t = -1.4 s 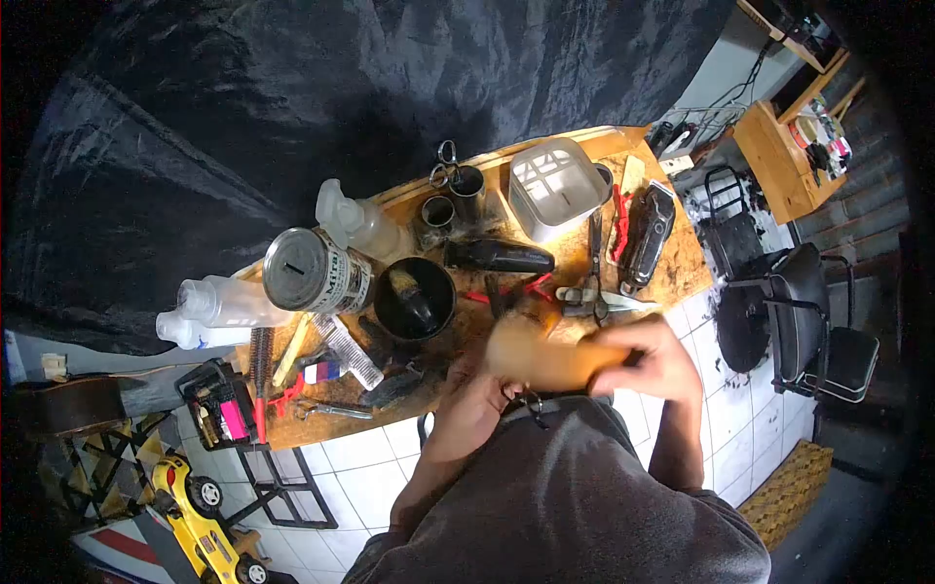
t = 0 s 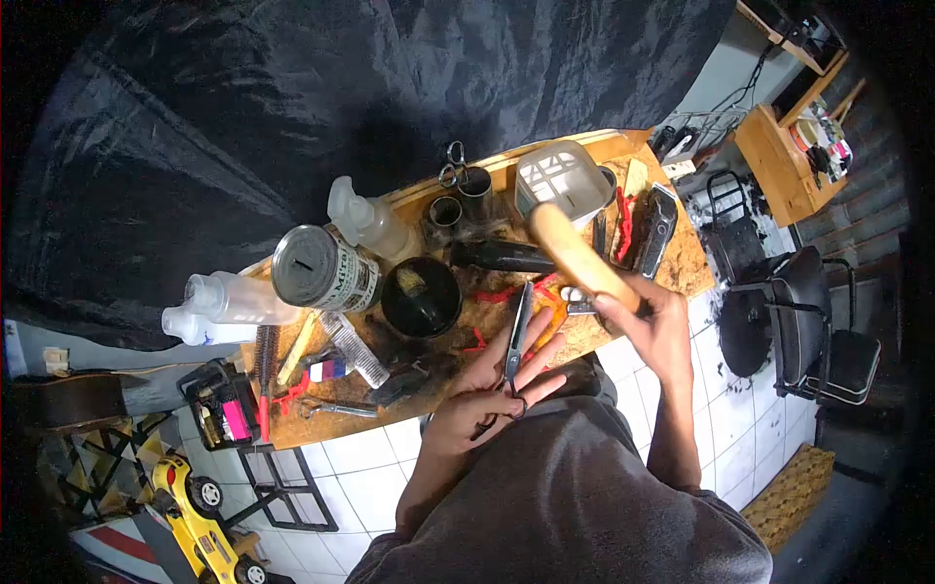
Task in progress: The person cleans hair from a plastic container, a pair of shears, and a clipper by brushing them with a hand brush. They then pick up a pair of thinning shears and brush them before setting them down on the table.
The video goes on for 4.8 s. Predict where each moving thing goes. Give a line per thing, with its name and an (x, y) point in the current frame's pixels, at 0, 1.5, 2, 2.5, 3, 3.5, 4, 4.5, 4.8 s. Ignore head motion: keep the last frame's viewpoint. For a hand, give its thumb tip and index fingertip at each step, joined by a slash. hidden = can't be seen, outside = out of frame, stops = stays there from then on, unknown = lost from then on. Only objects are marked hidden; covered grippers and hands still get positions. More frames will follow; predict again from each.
wooden hand brush: (587, 266) (547, 326) (549, 345) (538, 361) (526, 396) (528, 404) (550, 364) (548, 390) (579, 275)
black thinning shears: (513, 359) (505, 352) (506, 344) (510, 341) (510, 349) (504, 344) (485, 339) (496, 345) (502, 346)
left hand: (524, 409)/(529, 307) (434, 325)/(518, 296) (439, 324)/(512, 293) (449, 328)/(510, 291) (434, 321)/(516, 290) (450, 323)/(510, 292) (487, 353)/(481, 302) (480, 342)/(495, 311) (488, 342)/(501, 310)
right hand: (597, 309)/(607, 295) (578, 352)/(585, 328) (578, 368)/(585, 337) (573, 385)/(574, 350) (565, 405)/(565, 368) (572, 405)/(569, 365) (586, 375)/(589, 335) (589, 395)/(587, 358) (595, 324)/(606, 296)

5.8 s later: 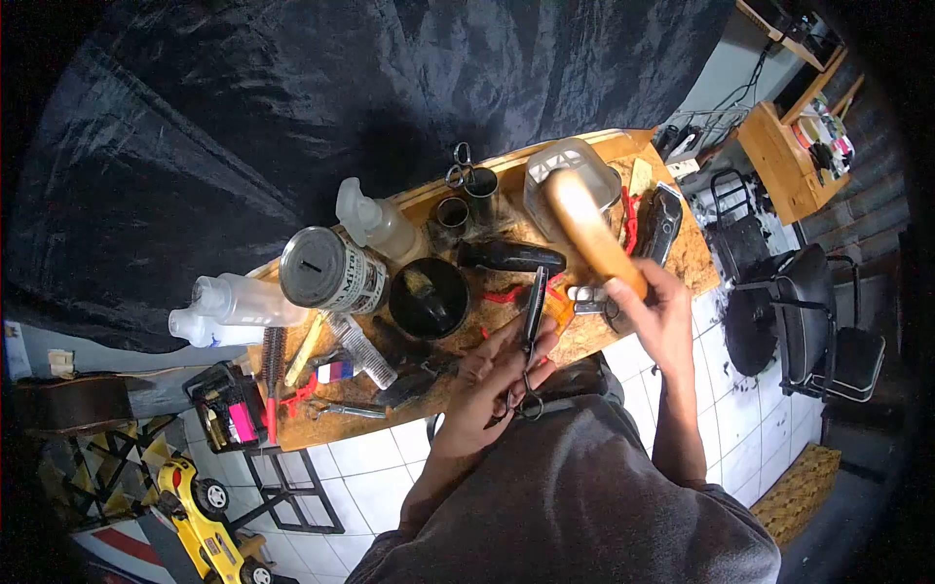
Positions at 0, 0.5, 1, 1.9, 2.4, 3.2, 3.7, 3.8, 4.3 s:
wooden hand brush: (599, 241) (555, 296) (546, 344) (544, 382) (608, 265) (648, 252) (576, 341) (597, 282) (616, 258)
black thinning shears: (527, 345) (517, 340) (527, 315) (518, 334) (501, 318) (567, 363) (520, 352) (525, 341) (529, 347)
left hand: (513, 351)/(527, 313) (512, 345)/(525, 329) (504, 345)/(531, 330) (508, 331)/(523, 315) (503, 336)/(512, 306) (524, 365)/(570, 353) (508, 351)/(526, 316) (512, 354)/(528, 320) (515, 360)/(531, 329)
right hand: (605, 293)/(612, 283) (576, 339)/(586, 310) (578, 369)/(582, 331) (584, 389)/(585, 348) (571, 355)/(579, 281) (608, 300)/(614, 277) (607, 363)/(596, 316) (619, 325)/(620, 276) (634, 308)/(639, 265)

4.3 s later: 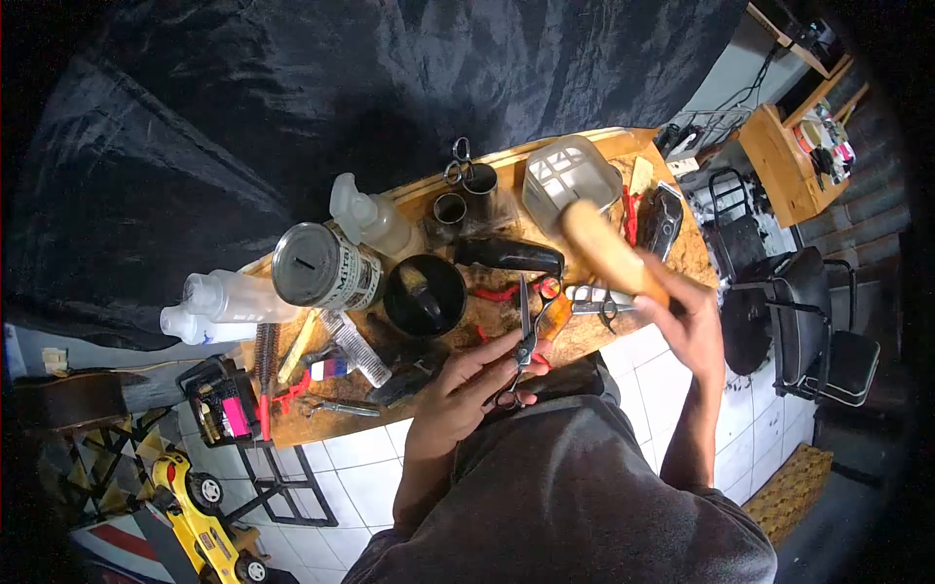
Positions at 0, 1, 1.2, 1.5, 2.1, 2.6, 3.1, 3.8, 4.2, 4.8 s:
wooden hand brush: (617, 260) (736, 240) (740, 253) (724, 219) (704, 297) (709, 288) (718, 276) (709, 223) (712, 214) (726, 256)
black thinning shears: (526, 349) (690, 296) (702, 280) (693, 266) (668, 213) (675, 210) (678, 217) (686, 239) (686, 232) (683, 239)
left hand: (512, 362)/(529, 330) (686, 318)/(684, 289) (696, 297)/(699, 278) (685, 264)/(691, 258) (663, 210)/(662, 200) (668, 208)/(669, 194) (667, 209)/(672, 200) (647, 190)/(681, 192) (638, 188)/(680, 198) (694, 240)/(683, 214)
right hand: (634, 311)/(640, 268) (741, 279)/(745, 249) (753, 287)/(751, 254) (740, 254)/(738, 223) (727, 310)/(718, 270) (731, 304)/(721, 267) (734, 297)/(725, 258) (729, 272)/(724, 234) (729, 262)/(727, 229) (743, 295)/(733, 252)

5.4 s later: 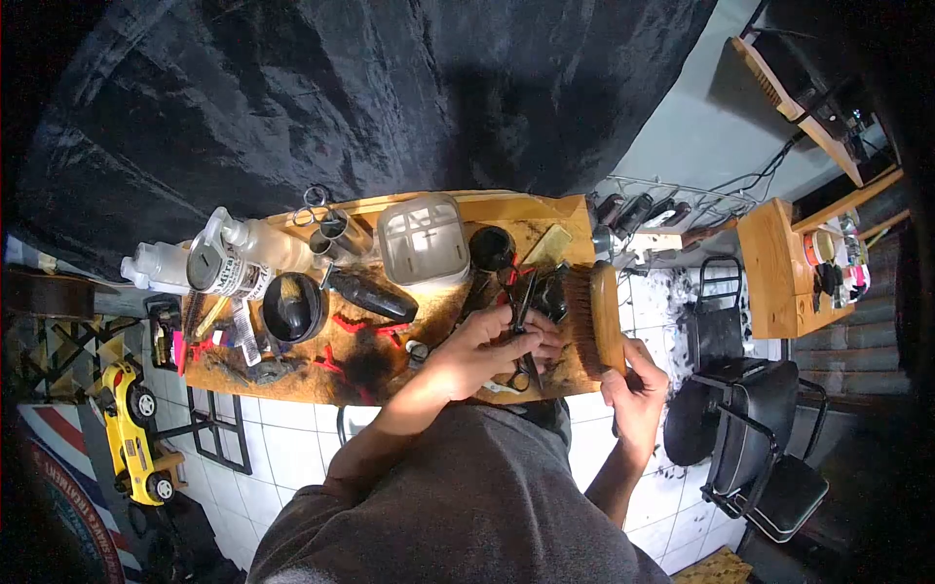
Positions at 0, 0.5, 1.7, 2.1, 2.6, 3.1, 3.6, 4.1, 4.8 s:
wooden hand brush: (602, 333) (598, 317) (577, 369) (566, 429) (559, 437) (543, 438) (622, 357) (584, 328) (585, 319)
black thinning shears: (519, 331) (538, 351) (527, 334) (518, 343) (516, 345) (514, 354) (543, 350) (555, 350) (560, 335)
left hand: (539, 340)/(552, 325) (538, 384)/(565, 326) (477, 257)/(547, 284) (498, 286)/(545, 289) (488, 271)/(541, 285) (490, 275)/(534, 288) (537, 343)/(556, 312) (545, 342)/(558, 325) (554, 322)/(564, 296)
right hand: (601, 373)/(612, 337) (603, 362)/(623, 325) (588, 408)/(598, 363) (596, 453)/(595, 403) (588, 455)/(582, 409) (576, 457)/(572, 412) (644, 350)/(623, 354) (612, 317)/(603, 319) (578, 352)/(590, 319)

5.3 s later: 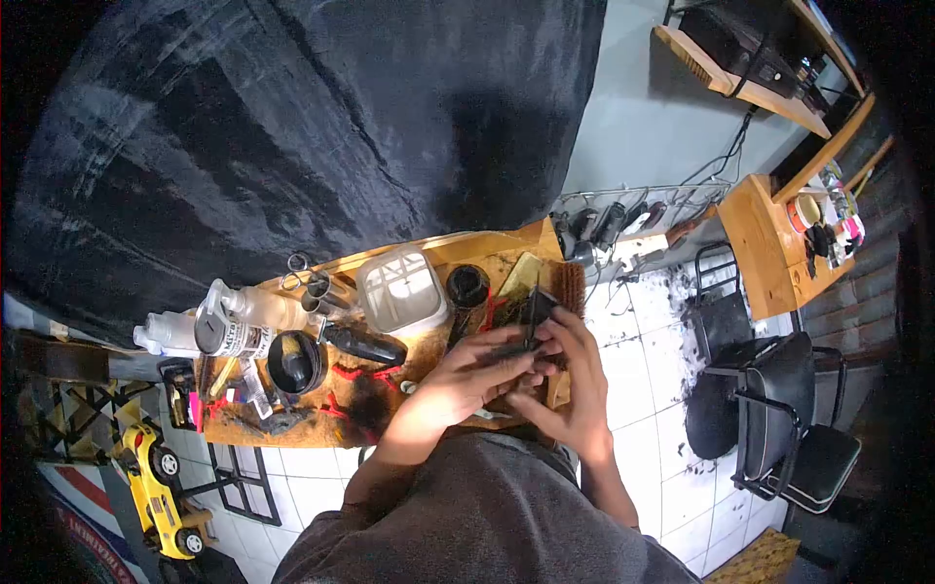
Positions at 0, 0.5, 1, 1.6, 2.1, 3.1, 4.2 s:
black thinning shears: (529, 347) (519, 348) (476, 354) (468, 363) (479, 405) (504, 403) (491, 401)
left hand: (521, 357)/(541, 334) (514, 354)/(527, 340) (368, 289)/(458, 264) (359, 290)/(466, 273) (400, 288)/(501, 294) (480, 357)/(515, 324) (458, 327)/(477, 316)
right hand: (521, 387)/(550, 330) (507, 389)/(530, 324) (493, 390)/(489, 348) (492, 394)/(478, 357) (516, 451)/(455, 424) (576, 423)/(474, 438) (570, 407)/(470, 434)

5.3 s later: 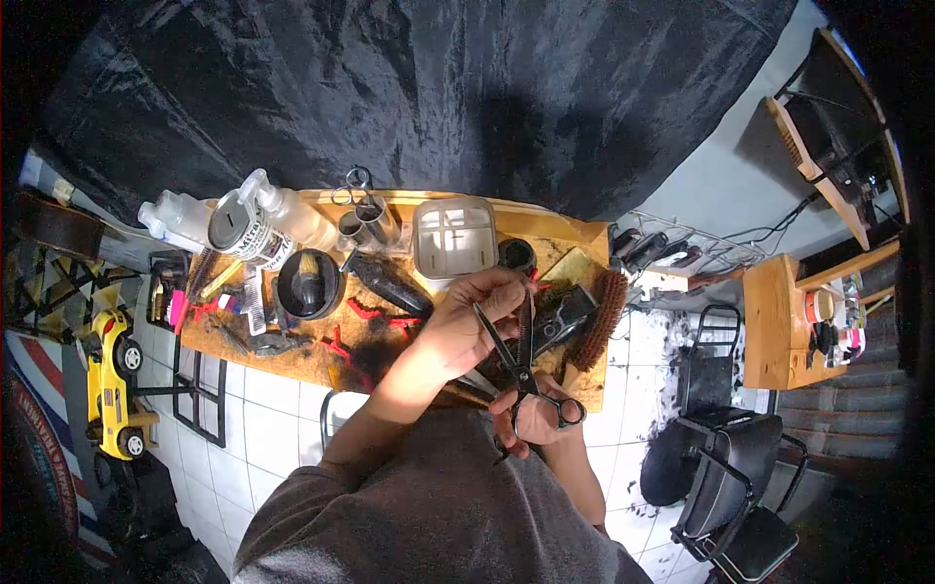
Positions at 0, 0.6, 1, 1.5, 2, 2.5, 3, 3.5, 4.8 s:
black thinning shears: (524, 380) (532, 376) (535, 373) (535, 369) (536, 374) (541, 375) (541, 375) (543, 373) (525, 395)
left hand: (505, 287)/(522, 287) (514, 303)/(533, 288) (520, 315)/(536, 299) (521, 328)/(534, 306) (519, 330)/(531, 312) (525, 328)/(533, 312) (519, 330)/(531, 307) (522, 324)/(532, 307) (494, 304)/(514, 315)
right hand: (592, 406)/(485, 407) (597, 397)/(493, 397) (597, 398)/(494, 395) (600, 397)/(497, 394) (608, 398)/(500, 400) (606, 400)/(504, 404) (607, 399)/(504, 402) (606, 399)/(506, 403) (587, 410)/(505, 434)

